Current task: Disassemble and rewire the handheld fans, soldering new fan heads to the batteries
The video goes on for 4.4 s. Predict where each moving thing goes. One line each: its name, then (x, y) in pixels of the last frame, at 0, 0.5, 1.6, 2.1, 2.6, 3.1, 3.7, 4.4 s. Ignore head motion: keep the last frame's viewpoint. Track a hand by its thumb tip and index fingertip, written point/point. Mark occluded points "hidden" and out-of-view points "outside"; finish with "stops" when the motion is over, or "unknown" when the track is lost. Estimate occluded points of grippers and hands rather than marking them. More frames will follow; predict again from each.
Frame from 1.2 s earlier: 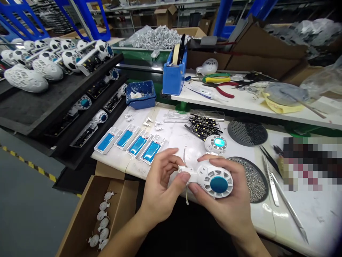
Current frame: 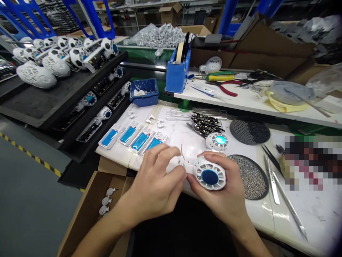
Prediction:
white fan head with blue cap: (209, 174) (207, 176) (192, 145) (179, 154) (178, 159) (180, 144) (180, 148) (177, 139)
white case with blue battery: (155, 143) (155, 143) (156, 151) (153, 149) (153, 150) (151, 150) (152, 150) (160, 155)
small white plastic hinge: (182, 165) (180, 169) (174, 143) (164, 160) (164, 166) (164, 147) (166, 149) hidden
left hand: (179, 176)/(181, 179) (168, 181)/(171, 185) (161, 152)/(164, 152) (157, 150)/(161, 152) (157, 152)/(161, 153) (157, 150)/(160, 153) (157, 150)/(160, 153) (171, 158)/(170, 144)
right hand: (191, 173)/(206, 157) (191, 175)/(204, 160) (183, 151)/(180, 137) (170, 165)/(168, 154) (171, 172)/(166, 161) (173, 151)/(169, 143) (171, 151)/(169, 148) (171, 149)/(171, 125)

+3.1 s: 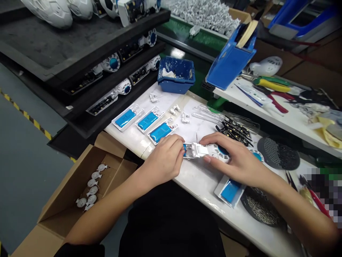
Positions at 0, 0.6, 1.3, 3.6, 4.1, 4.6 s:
white fan head with blue cap: (218, 153) (210, 154) (219, 146) hidden (229, 144) (229, 144)
white fan head with blue cap: (56, 12) (56, 12) (56, 12) (56, 12) outside (219, 198)
white case with blue battery: (181, 150) (181, 150) (192, 158) hidden (216, 172) (216, 172)
small white plastic hinge: (197, 150) (192, 151) hidden hidden hidden (220, 156)
left hand: (183, 150)/(186, 154) (182, 150)/(185, 153) (199, 164)/(202, 148) (5, 98)/(37, 92) outside (213, 248)/(198, 179)
right hand: (204, 157)/(201, 146) (197, 155)/(193, 150) (206, 156)/(220, 129) unknown

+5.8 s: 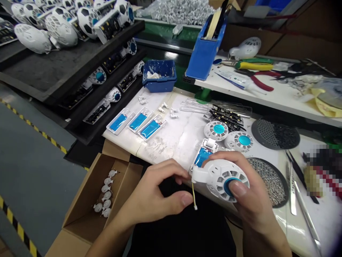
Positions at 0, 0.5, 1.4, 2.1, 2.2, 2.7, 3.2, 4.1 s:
white fan head with blue cap: (225, 180) (220, 186) (270, 240) (276, 201) (261, 199) (239, 196) (218, 195) (216, 199)
small white plastic hinge: (174, 113) (174, 113) (174, 113) (201, 166) (217, 187) (202, 182) (188, 177) (184, 183)
left hand: (193, 198)/(191, 190) (188, 183)/(182, 185) (214, 167)/(211, 164) (198, 167)/(215, 155) (203, 197)/(231, 193) (209, 217)/(226, 186) (185, 190)/(200, 177) (188, 184)/(190, 178)
right hand: (226, 181)/(212, 160) (221, 185)/(208, 165) (274, 251)/(233, 198) (275, 197)/(247, 173) (262, 197)/(237, 174) (240, 195)/(223, 171) (193, 188)/(205, 176) (190, 193)/(212, 180)

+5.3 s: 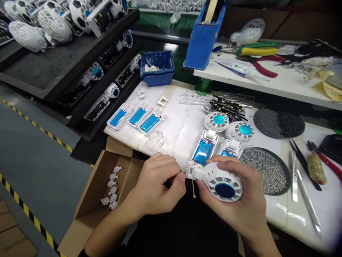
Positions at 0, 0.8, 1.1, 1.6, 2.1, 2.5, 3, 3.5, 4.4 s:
white fan head with blue cap: (223, 183) (226, 174) (224, 174) (218, 177) (252, 143) (223, 125) (196, 127) (186, 131) (184, 133)
white case with blue battery: (151, 122) (151, 122) (151, 122) (151, 122) (152, 119) (159, 136) (159, 141) (158, 137) (158, 139)
small white plastic hinge: (191, 170) (194, 163) (192, 163) (185, 172) (207, 142) (189, 126) (169, 127) (161, 134) (166, 136)
left hand: (183, 176)/(172, 188) (194, 178)/(189, 189) (185, 185)/(185, 192) (172, 178)/(176, 182) (158, 120)/(153, 102) (162, 138)/(164, 123) (161, 139)/(162, 141) (155, 136)/(157, 137) (163, 144)/(161, 127)
right hand: (201, 180)/(219, 167) (203, 171)/(225, 156) (201, 171)/(224, 156) (199, 177)/(207, 161) (227, 143)/(226, 127) (205, 123)/(199, 119) (180, 127)/(176, 119) (168, 135)/(166, 128) (168, 136)/(171, 129)

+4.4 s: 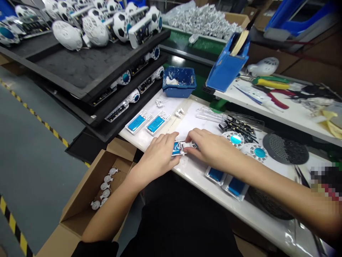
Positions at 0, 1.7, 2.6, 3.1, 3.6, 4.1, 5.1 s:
white fan head with blue cap: (199, 146) (216, 128) stops
white fan head with blue cap: (96, 31) (96, 31) (96, 31) (94, 31) (160, 75) (258, 164) (271, 218)
white case with blue battery: (174, 148) (200, 156) (206, 151) stops
small white plastic hinge: (184, 147) (208, 141) (210, 139) stops
left hand: (179, 154)/(180, 138) (205, 139)/(201, 146) (92, 164)/(101, 162) (102, 40)/(89, 18) unknown
right hand: (185, 148)/(188, 141) (216, 138)/(209, 122) unknown

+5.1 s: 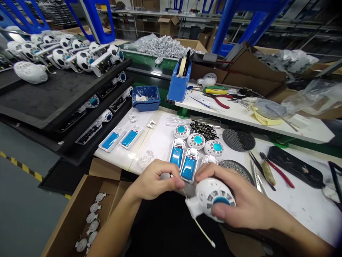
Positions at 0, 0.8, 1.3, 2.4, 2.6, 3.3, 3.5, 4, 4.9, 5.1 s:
white fan head with blue cap: (215, 199) (227, 177) (231, 158) (230, 154) (229, 153) (231, 158) (232, 157) (231, 157) (251, 155) (250, 154)
small white plastic hinge: (151, 124) hidden hidden (215, 158) (215, 157) (218, 156) (214, 153) (213, 153) (227, 149) (227, 147)
left hand: (187, 187)/(180, 191) (151, 126)/(153, 121) (151, 127)/(152, 121) (207, 162)/(222, 150) (209, 161)/(223, 150) (211, 156)/(217, 150) (212, 153)/(207, 147) (214, 153)/(208, 147) (237, 164)/(231, 161) (227, 162)/(225, 172)
right hand: (207, 213)/(199, 187) (228, 186)/(219, 166) (237, 155)/(225, 146) (235, 148)/(223, 141) (237, 148)/(226, 139) (218, 164)/(231, 143) (218, 163)/(233, 140) (218, 164)/(233, 139) (231, 158)/(258, 139) (230, 156)/(257, 138)

